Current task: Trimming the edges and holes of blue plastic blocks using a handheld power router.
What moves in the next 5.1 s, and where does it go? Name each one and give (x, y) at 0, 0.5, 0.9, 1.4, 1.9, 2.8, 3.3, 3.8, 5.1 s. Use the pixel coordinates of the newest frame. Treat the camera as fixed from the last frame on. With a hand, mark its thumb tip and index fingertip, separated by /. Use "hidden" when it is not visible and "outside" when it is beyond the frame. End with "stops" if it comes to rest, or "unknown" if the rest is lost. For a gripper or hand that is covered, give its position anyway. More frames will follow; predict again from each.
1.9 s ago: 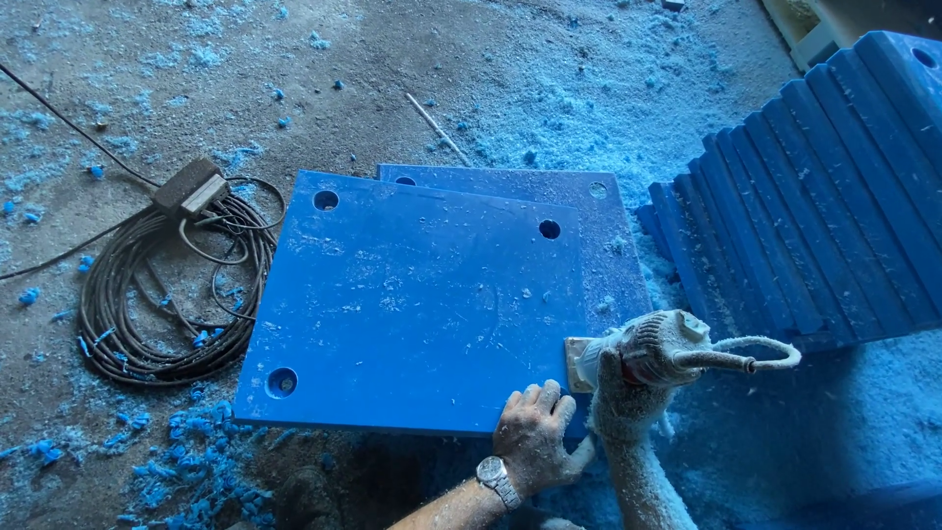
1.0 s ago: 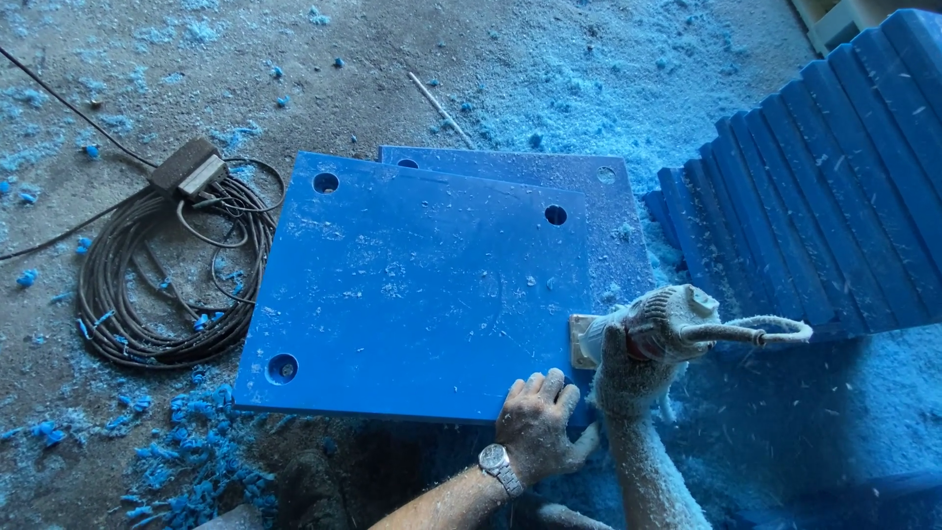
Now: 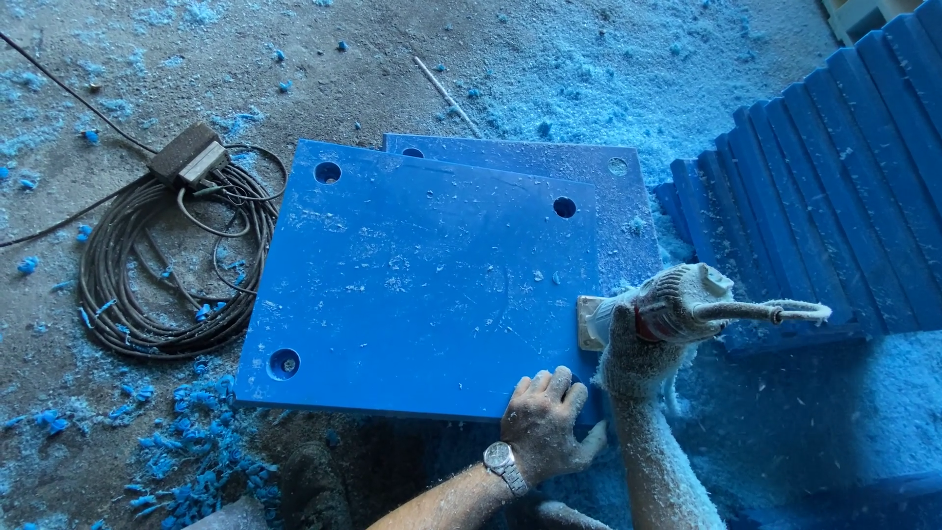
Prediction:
handheld power router: (662, 306) (664, 300) (663, 294) (663, 286) (665, 276) (666, 259) (676, 249) (681, 237) (685, 217)
blue plastic block with four holes: (433, 281) (432, 282) (431, 283) (431, 284) (431, 282) (431, 279) (432, 270) (432, 261) (434, 255)
left hand: (600, 431)/(575, 405) (602, 433)/(575, 407) (602, 435)/(576, 406) (603, 436)/(576, 408) (604, 436)/(578, 407) (606, 432)/(581, 403) (607, 431)/(583, 398) (611, 429)/(587, 398) (608, 426)/(587, 390)
right hand: (622, 310)/(662, 299) (624, 305)/(660, 295) (624, 297)/(669, 286) (625, 286)/(676, 276) (627, 279)/(669, 272) (626, 262)/(677, 252) (636, 251)/(681, 243) (642, 240)/(692, 231) (644, 227)/(689, 217)

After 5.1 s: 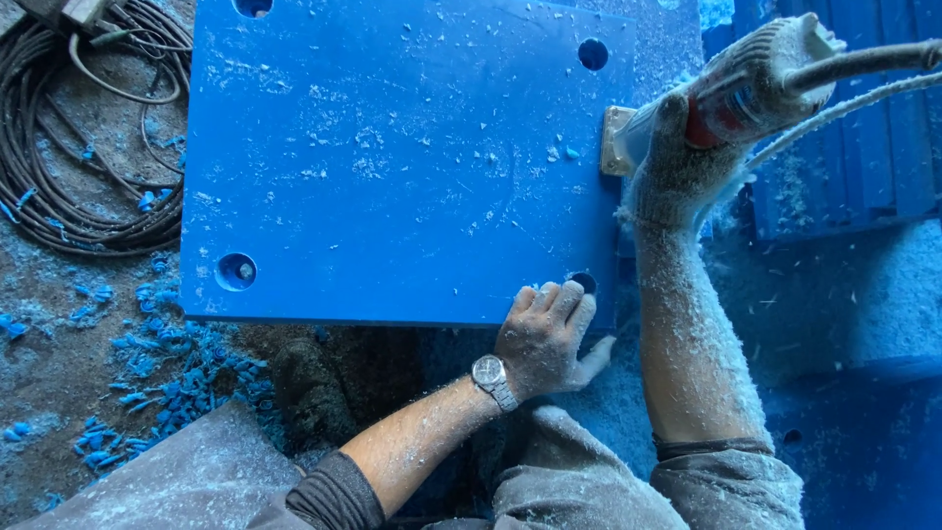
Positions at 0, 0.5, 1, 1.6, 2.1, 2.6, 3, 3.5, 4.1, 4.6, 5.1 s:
handheld power router: (724, 100) (723, 297) (711, 187) (683, 253) (684, 225) (685, 224) (683, 220) (683, 212) (686, 203) (691, 194) (696, 182)
blue plastic block with four holes: (414, 150) (430, 152) (417, 189) (404, 227) (401, 224) (400, 231) stops
left hand: (607, 342)/(588, 305) (552, 136)/(538, 101) unknown
right hand: (672, 113)/(728, 100) (668, 261)/(734, 244) (660, 191)/(722, 173) (634, 254)/(705, 231) (640, 231)/(698, 214) (640, 228)/(696, 207) (639, 224)/(692, 204) (640, 216)/(690, 195) (643, 209)/(691, 192) (646, 201)/(705, 187) (651, 188)/(714, 176)

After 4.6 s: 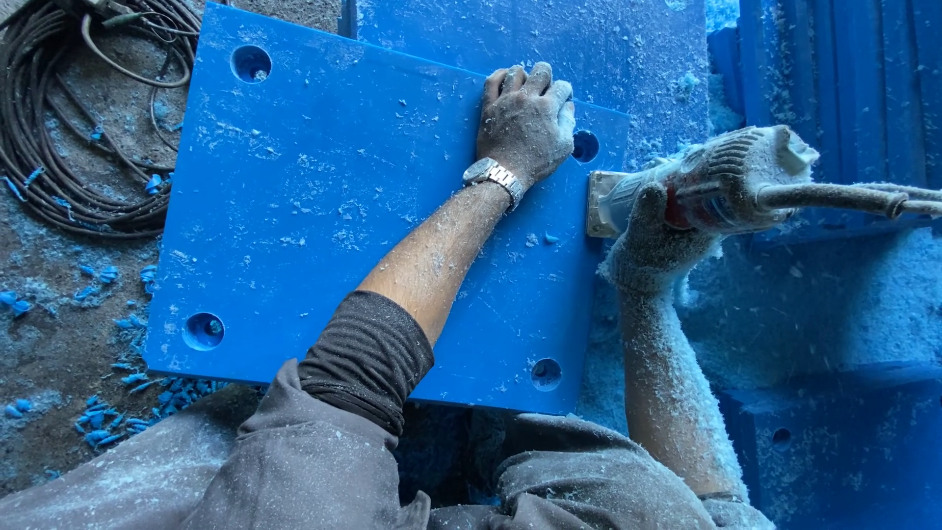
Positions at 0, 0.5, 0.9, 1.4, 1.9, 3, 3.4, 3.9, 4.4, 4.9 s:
handheld power router: (702, 185) (708, 173) (710, 165) (716, 153) (721, 143) (732, 122) (737, 114) (745, 104) (749, 90) (754, 81)
left hand: (570, 105)/(567, 93) (573, 101)/(568, 88) (572, 101)/(568, 86) (575, 99)/(571, 84) (575, 98)/(572, 82) (587, 121)/(577, 80) (589, 141)/(576, 79) stops
right hand: (655, 192)/(716, 179) (661, 178)/(726, 168) (666, 171)/(718, 164) (670, 160)/(722, 151) (672, 151)/(723, 140) (682, 134)/(739, 121) (687, 128)/(749, 120) (689, 117)/(745, 105) (695, 106)/(758, 96) (699, 95)/(760, 89)

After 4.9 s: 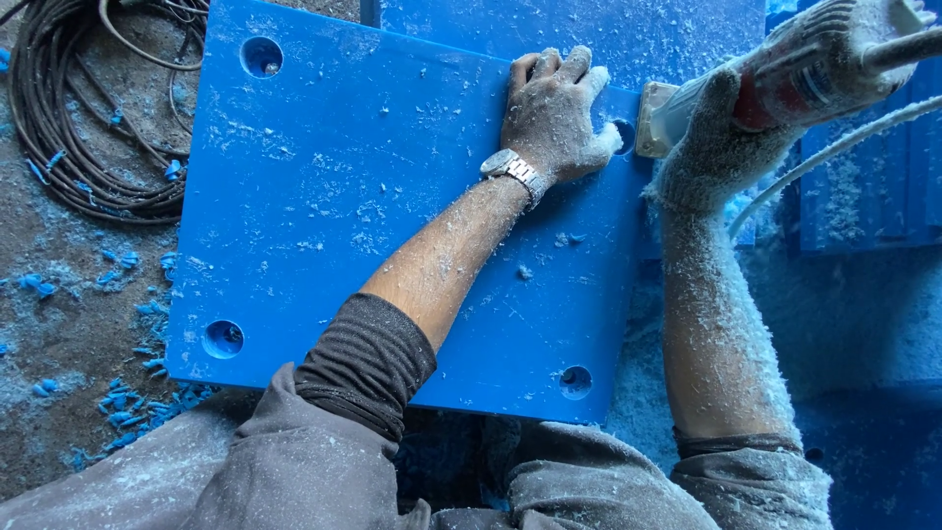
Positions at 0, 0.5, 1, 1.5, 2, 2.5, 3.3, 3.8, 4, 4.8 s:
handheld power router: (780, 72) (781, 66) (781, 59) (782, 43) (770, 192) (762, 176) (780, 61) (780, 95) (779, 202) (846, 376)
left hand: (607, 138)/(597, 75) (611, 140)/(598, 77) (612, 142)/(599, 79) (615, 141)/(602, 80) (608, 142)/(593, 85) (608, 140)/(594, 85) (611, 138)/(599, 82) (613, 124)/(615, 99) (607, 113)/(608, 115) (625, 210)/(626, 130)
right hand: (722, 87)/(786, 80) (727, 77)/(797, 65) (727, 69)/(800, 57) (736, 49)/(812, 36) (725, 188)/(784, 167) (702, 177)/(772, 156) (725, 66)/(808, 50) (744, 93)/(784, 74) (751, 182)/(789, 163) (837, 355)/(859, 348)

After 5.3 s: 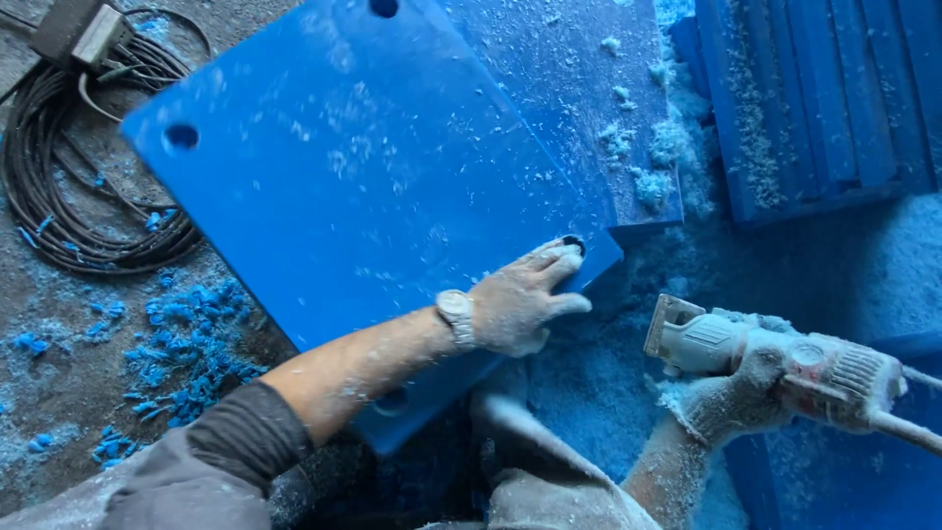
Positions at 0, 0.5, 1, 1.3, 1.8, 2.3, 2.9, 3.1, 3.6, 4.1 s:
handheld power router: (780, 364) (752, 357) (752, 356) (742, 355) (694, 339) (675, 314) (680, 313) (683, 312) stops
blue plastic block with four holes: (375, 199) (398, 149) (395, 144) (394, 143) (437, 103) (440, 102) (435, 103) stops
left hand: (537, 334)/(586, 302) (555, 292)/(569, 287) (525, 301)/(510, 282) (536, 323)/(547, 301) (542, 299)/(561, 264) (579, 348)/(579, 267) (584, 348)/(580, 263) (587, 344)/(581, 262) (589, 345)/(579, 260) (554, 317)/(562, 265)
right hand: (766, 343)/(803, 338) (725, 338)/(767, 330) (724, 339)/(773, 331) (708, 341)/(765, 325) (648, 327)/(719, 306) (619, 304)/(697, 288) (630, 326)/(701, 295) (636, 322)/(711, 298) (632, 313)/(705, 292) (639, 313)/(718, 300)

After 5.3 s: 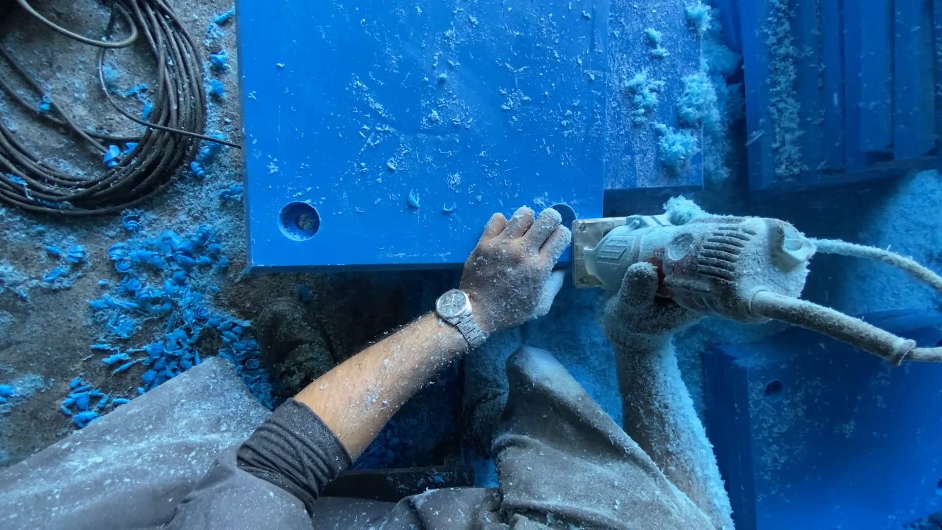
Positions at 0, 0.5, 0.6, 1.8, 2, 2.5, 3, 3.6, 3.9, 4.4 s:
handheld power router: (689, 261) (690, 254) (691, 252) (694, 229) (695, 225) (696, 214) (696, 203) (696, 197) (686, 188) (677, 184)
blue plastic block with four holes: (421, 50) (423, 47) (423, 47) (424, 45) (424, 43) (426, 39) (425, 39) (435, 50) (438, 63) (442, 74)
left hand: (558, 280)/(560, 230) (556, 281)/(559, 230) (556, 280)/(559, 230) (558, 279)/(562, 233) (562, 279)/(564, 232) (562, 279)/(566, 230) (562, 279)/(565, 230) (569, 285)/(569, 244) stops
right hand: (634, 270)/(715, 247) (635, 262)/(716, 237) (636, 258)/(713, 232) (642, 236)/(708, 208) (646, 230)/(709, 201) (648, 220)/(717, 193) (648, 207)/(716, 182) (649, 194)/(719, 168) (641, 190)/(709, 165) (635, 187)/(702, 163)

